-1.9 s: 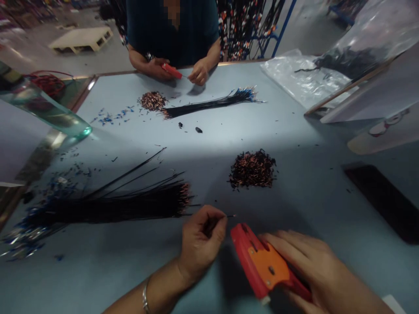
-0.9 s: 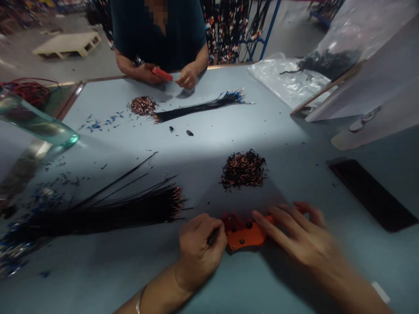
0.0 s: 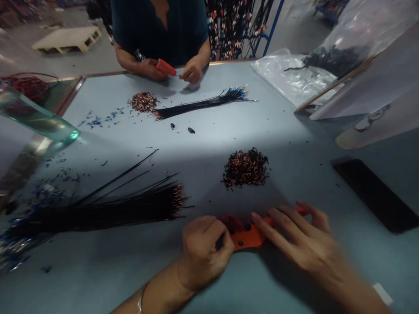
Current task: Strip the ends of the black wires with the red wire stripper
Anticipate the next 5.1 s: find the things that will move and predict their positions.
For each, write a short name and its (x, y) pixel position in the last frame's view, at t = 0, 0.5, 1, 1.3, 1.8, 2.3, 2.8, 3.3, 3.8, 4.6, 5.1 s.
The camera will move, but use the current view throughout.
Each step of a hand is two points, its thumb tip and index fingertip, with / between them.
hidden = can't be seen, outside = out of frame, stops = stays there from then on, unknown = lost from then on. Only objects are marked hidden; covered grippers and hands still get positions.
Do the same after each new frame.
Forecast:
red and orange wire stripper: (258, 232) (257, 233) (270, 247) (267, 239) (266, 239) (264, 240) (259, 238) (267, 243) (264, 238) (268, 234) (264, 237)
small bunch of black wires: (220, 242) (204, 227) (205, 224) (207, 229) (211, 235) (206, 229) (209, 231) (205, 222) (207, 224) stops
left hand: (221, 226)/(225, 239) (213, 217)/(217, 226) (214, 216)/(218, 222) (214, 224)/(218, 225) (218, 229)/(223, 234) (214, 220)/(218, 226) (217, 222)/(221, 230) (216, 214)/(217, 222) (219, 216)/(222, 225) stops
right hand: (274, 227)/(255, 216) (275, 224)/(256, 215) (271, 257)/(258, 226) (291, 282)/(260, 261) (287, 282)/(258, 260) (282, 285)/(253, 255) (273, 274)/(246, 249) (287, 292)/(253, 254) (282, 285)/(249, 251) (283, 278)/(250, 245) (273, 278)/(252, 260)

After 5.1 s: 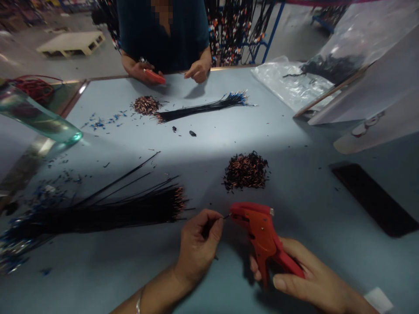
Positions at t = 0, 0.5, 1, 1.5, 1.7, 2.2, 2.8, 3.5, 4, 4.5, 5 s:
red and orange wire stripper: (265, 240) (259, 257) (256, 248) (253, 246) (254, 243) (256, 239) (256, 234) (253, 236) (253, 236) (246, 242) (242, 242)
small bunch of black wires: (211, 225) (209, 224) (210, 229) (207, 229) (209, 231) (209, 230) (208, 224) (207, 226) (212, 230) (213, 237) hidden
left hand: (221, 219)/(223, 227) (220, 217)/(222, 225) (226, 222)/(229, 228) (226, 223)/(228, 227) (229, 228)/(230, 232) (228, 225)/(228, 232) (221, 219)/(218, 231) (221, 219)/(216, 232) (226, 225)/(222, 237) (239, 232)/(237, 239) (245, 243)/(240, 242)
right hand: (274, 281)/(253, 263) (266, 269)/(252, 233) (269, 254)/(252, 227) (268, 252)/(251, 224) (269, 250)/(252, 222) (268, 250)/(253, 222) (264, 269)/(247, 257) (261, 270)/(247, 260) (255, 272)/(245, 259) (256, 260)/(241, 231) (258, 254)/(244, 223)

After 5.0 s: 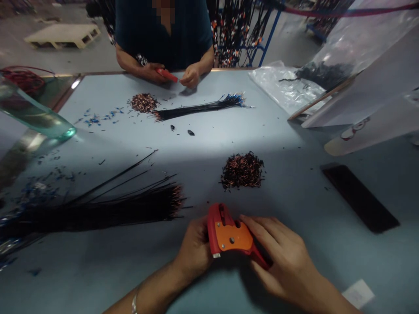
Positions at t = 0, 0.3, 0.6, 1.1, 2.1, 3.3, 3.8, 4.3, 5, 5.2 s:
red and orange wire stripper: (239, 239) (240, 237) (241, 238) (241, 239) (269, 220) (286, 208) (265, 228) (261, 235) (258, 239) (258, 239)
left hand: (241, 239)/(237, 239) (240, 239)/(242, 242) (238, 237)/(244, 240) (244, 245)/(244, 239) (213, 211)/(214, 221) (210, 214)/(215, 220) (214, 211)/(219, 216) (217, 214)/(218, 220) (220, 216)/(222, 221) (220, 217)/(223, 221)
right hand: (254, 250)/(241, 220) (255, 249)/(241, 219) (255, 248)/(242, 224) (257, 246)/(245, 233) (284, 249)/(248, 229) (297, 238)/(264, 212) (285, 263)/(248, 240) (280, 278)/(245, 247) (274, 279)/(244, 249) (275, 282)/(244, 250)

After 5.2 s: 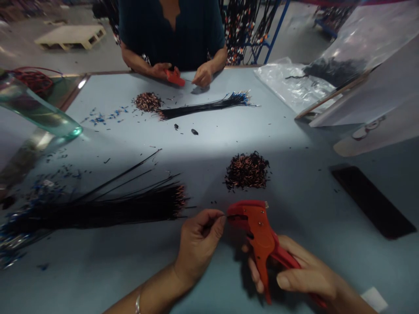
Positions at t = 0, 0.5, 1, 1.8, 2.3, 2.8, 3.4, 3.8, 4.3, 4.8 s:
red and orange wire stripper: (263, 242) (264, 241) (263, 241) (265, 243) (265, 242) (266, 242) (265, 242) (264, 240) (270, 236) (267, 230)
right hand: (281, 287)/(249, 252) (281, 284)/(249, 253) (278, 280)/(249, 253) (272, 277)/(255, 260) (270, 275)/(258, 263) (271, 276)/(259, 268) (265, 274)/(263, 273) (260, 272)/(267, 277) (273, 268)/(261, 263) (279, 267)/(252, 246)

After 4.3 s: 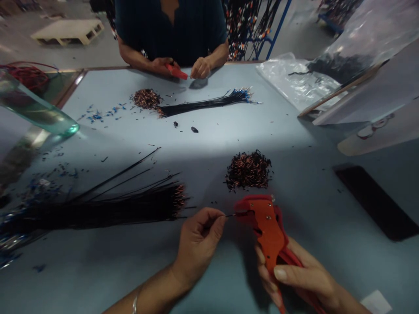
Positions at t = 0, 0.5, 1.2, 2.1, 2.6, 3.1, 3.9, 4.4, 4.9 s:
red and orange wire stripper: (272, 238) (269, 232) (275, 233) (284, 246) (246, 259) (247, 253) (247, 251) (248, 250) (247, 244)
left hand: (224, 217)/(226, 224) (223, 217)/(224, 224) (222, 216)/(222, 224) (224, 218)/(225, 224) (239, 237)/(231, 234) (242, 241)/(236, 242) (244, 243)/(241, 243) (248, 250)/(248, 250) (250, 248)/(247, 244)
right hand: (275, 272)/(263, 266) (282, 271)/(253, 248) (288, 274)/(253, 247) (271, 275)/(253, 244) (258, 251)/(246, 225) (258, 248)/(246, 220) (257, 249)/(245, 222) (258, 246)/(246, 230) (262, 247)/(247, 231)

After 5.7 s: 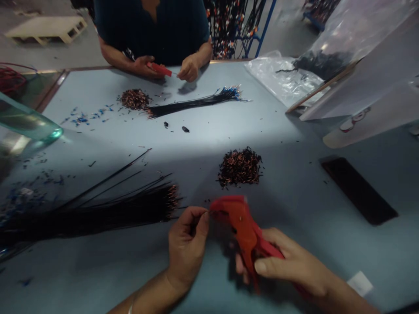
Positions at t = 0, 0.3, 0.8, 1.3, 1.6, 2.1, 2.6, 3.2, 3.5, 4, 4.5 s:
red and orange wire stripper: (248, 235) (249, 225) (289, 231) (262, 227) (260, 230) (260, 234) (259, 236) (259, 239) (259, 241) (258, 243) (256, 245)
small bunch of black wires: (196, 222) (196, 222) (195, 221) (199, 219) (202, 219) (203, 220) (205, 221) (206, 223) (205, 223) (203, 224) (201, 223)
right hand: (254, 269)/(237, 257) (262, 252)/(240, 244) (304, 270)/(264, 237) (279, 271)/(246, 240) (278, 270)/(244, 241) (278, 276)/(246, 248) (275, 281)/(246, 253) (272, 275)/(249, 258) (266, 275)/(250, 263) (258, 272)/(253, 266) (250, 273)/(252, 273)

